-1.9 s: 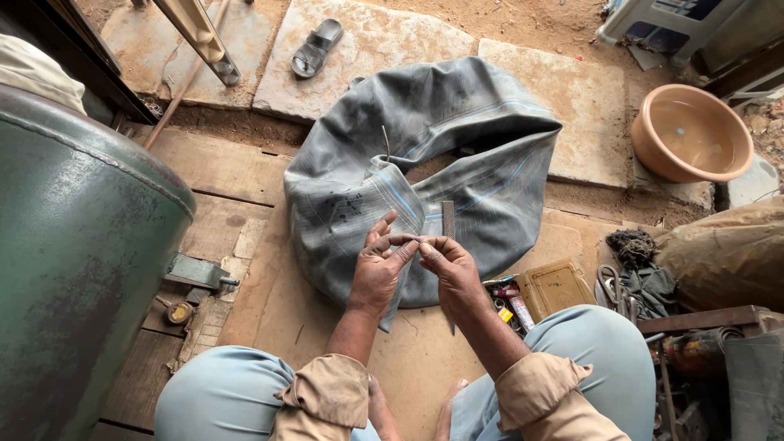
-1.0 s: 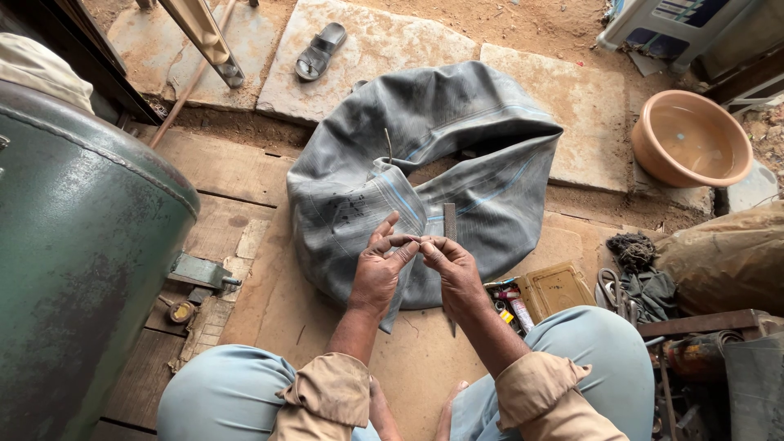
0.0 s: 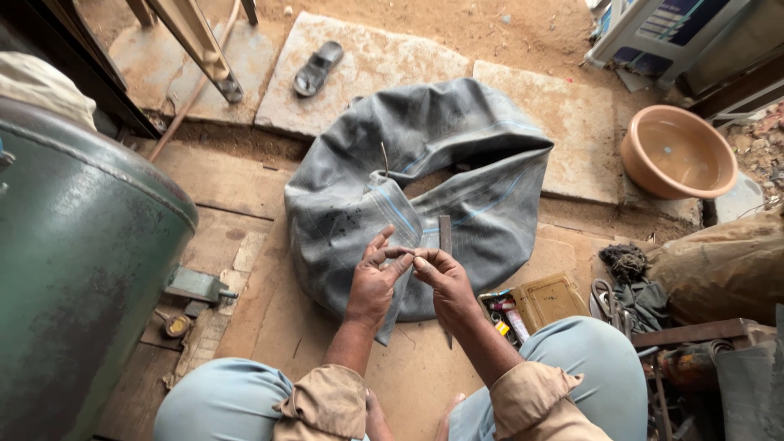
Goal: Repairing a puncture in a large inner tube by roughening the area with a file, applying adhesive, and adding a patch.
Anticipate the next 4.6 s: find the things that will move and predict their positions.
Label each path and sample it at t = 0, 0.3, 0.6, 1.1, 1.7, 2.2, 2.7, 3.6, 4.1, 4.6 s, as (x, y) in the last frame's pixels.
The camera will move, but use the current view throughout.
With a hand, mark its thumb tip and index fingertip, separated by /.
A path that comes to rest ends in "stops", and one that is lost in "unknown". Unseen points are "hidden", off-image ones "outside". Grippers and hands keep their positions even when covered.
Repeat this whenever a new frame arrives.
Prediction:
needle with thread: (410, 251) (410, 252) (407, 254) (400, 254) (404, 255) (404, 256) (401, 256) (397, 255) stops
left hand: (410, 256)/(412, 254) (408, 259)/(409, 256) (409, 261)/(410, 258) (398, 259)/(400, 257) (405, 263)/(406, 261) (405, 262)/(406, 260) (401, 259)/(403, 259) (399, 259)/(401, 260) (396, 259)/(396, 259) (394, 258)/(394, 259)
right hand: (420, 260)/(414, 256) (418, 253)/(409, 256) (415, 253)/(405, 257) (407, 254)/(402, 257) (411, 255)/(403, 254) (411, 256)/(405, 259) (409, 253)/(403, 259) stops

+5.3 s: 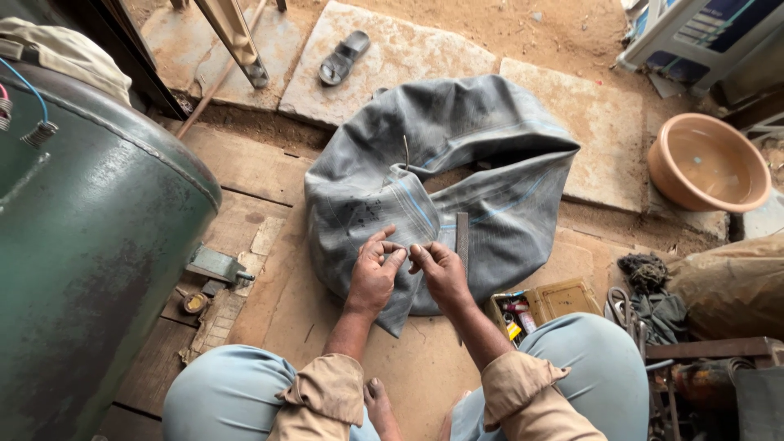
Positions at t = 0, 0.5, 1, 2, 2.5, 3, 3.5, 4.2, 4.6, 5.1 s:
left hand: (403, 252)/(404, 254) (400, 251)/(402, 254) (397, 252)/(396, 251) (396, 252)/(394, 254) (394, 253)/(391, 255) (392, 243)/(387, 246) (385, 243)/(381, 253) (387, 253)/(380, 267) (387, 250)/(385, 268) (390, 250)/(390, 271)
right hand: (414, 248)/(410, 255) (409, 261)/(406, 255) (414, 253)/(413, 238) (408, 250)/(402, 255) (405, 248)/(401, 254) (404, 240)/(403, 259) (399, 245)/(400, 260) (398, 250)/(397, 268) (397, 252)/(396, 269) (400, 258)/(401, 268)

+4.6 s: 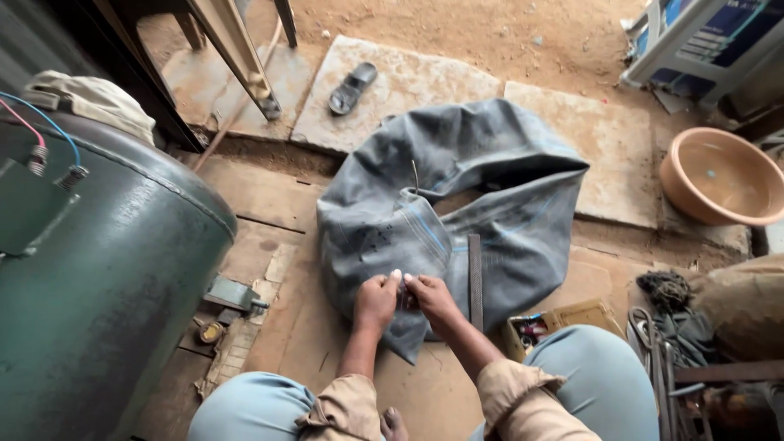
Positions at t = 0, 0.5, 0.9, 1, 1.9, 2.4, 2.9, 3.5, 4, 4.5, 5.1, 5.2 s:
needle with thread: (401, 277) (403, 279) (402, 283) (401, 283) (402, 282) hidden hidden (403, 310) (406, 317) stops

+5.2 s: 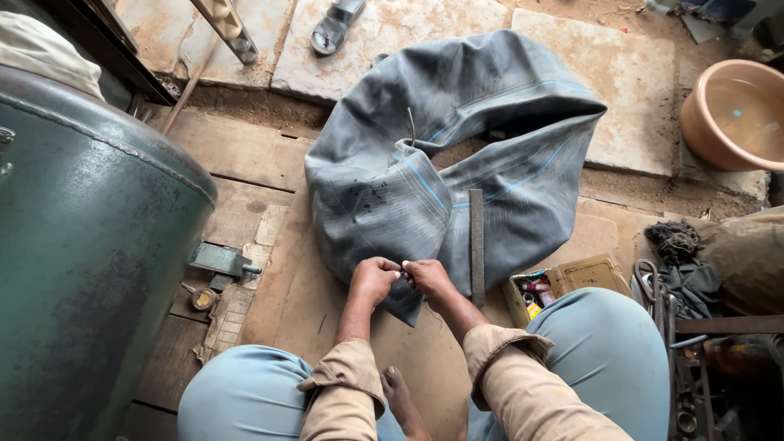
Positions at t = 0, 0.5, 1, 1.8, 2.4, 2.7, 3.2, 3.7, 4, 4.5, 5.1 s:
brass-handled scissors: hidden hidden hidden hidden (694, 356) (661, 339) hidden hidden hidden (508, 288) (426, 284)
left hand: (397, 273)/(396, 269) (397, 275)/(395, 274) (394, 272)/(393, 274) (392, 280)/(394, 279) (392, 272)/(388, 270) (383, 270)/(380, 267) (386, 274)/(384, 275) (390, 280)/(388, 281) (394, 267)/(396, 266) stops
right hand: (404, 262)/(405, 275) (402, 265)/(405, 281) (402, 271)/(404, 282) (412, 267)/(420, 282) (752, 282)/(737, 287) (665, 355)/(662, 351) (638, 352)/(648, 334) (684, 364)/(693, 367) (716, 353)/(719, 369) (524, 320)/(549, 297) (433, 310)/(451, 283)

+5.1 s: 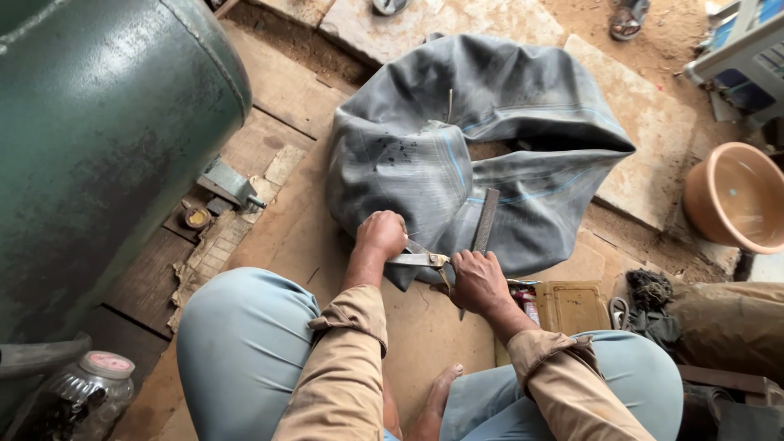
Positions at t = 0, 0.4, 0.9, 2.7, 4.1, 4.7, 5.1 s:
needle with thread: (410, 240) (412, 243) (414, 244) (433, 216) (466, 194) (482, 221) (497, 228)
left hand: (397, 236)/(405, 233) (400, 235)/(407, 237) (399, 238)/(407, 237) (433, 222)/(433, 216) (462, 197)/(462, 180) (485, 227)/(495, 215) (504, 238)/(513, 214)
right hand: (432, 288)/(457, 268) (432, 285)/(455, 265) (430, 284)/(453, 268) (613, 416)/(612, 415) (529, 297)/(529, 294) (536, 226)/(532, 207) (546, 223)/(541, 208)

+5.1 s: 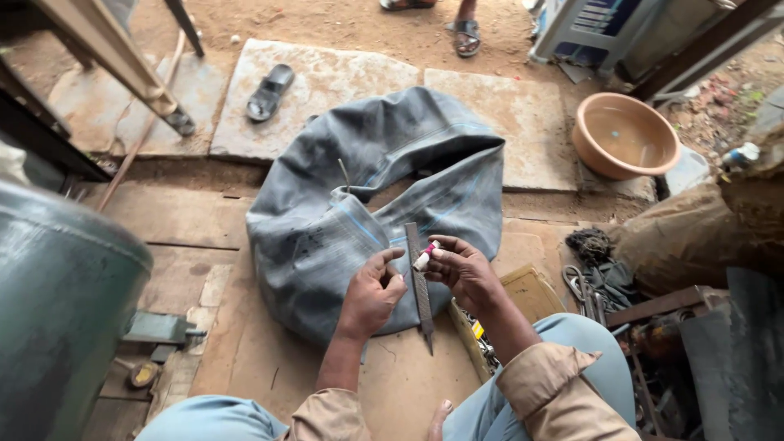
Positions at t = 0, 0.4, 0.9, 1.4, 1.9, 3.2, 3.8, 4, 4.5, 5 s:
large grey inner tube: (375, 216) (375, 216) (375, 216) (375, 216) (375, 216) (376, 214) (395, 208) (385, 208) (381, 207) (377, 219)
left hand: (402, 278)/(404, 254) (411, 276)/(414, 252) (409, 275)/(412, 248) (406, 276)/(406, 247) (401, 278)/(397, 247) (296, 308)/(276, 326) (319, 291)/(335, 291) (320, 285)/(336, 281) (318, 288)/(336, 287) (317, 281)/(339, 280)
right hand: (438, 248)/(432, 236) (443, 245)/(436, 233) (438, 246)/(432, 237) (436, 245)/(430, 236) (430, 248)/(425, 237) (428, 275)/(430, 260) (411, 295)/(415, 280) (411, 292)/(415, 276) (419, 231)/(420, 204) (420, 257)/(417, 252)

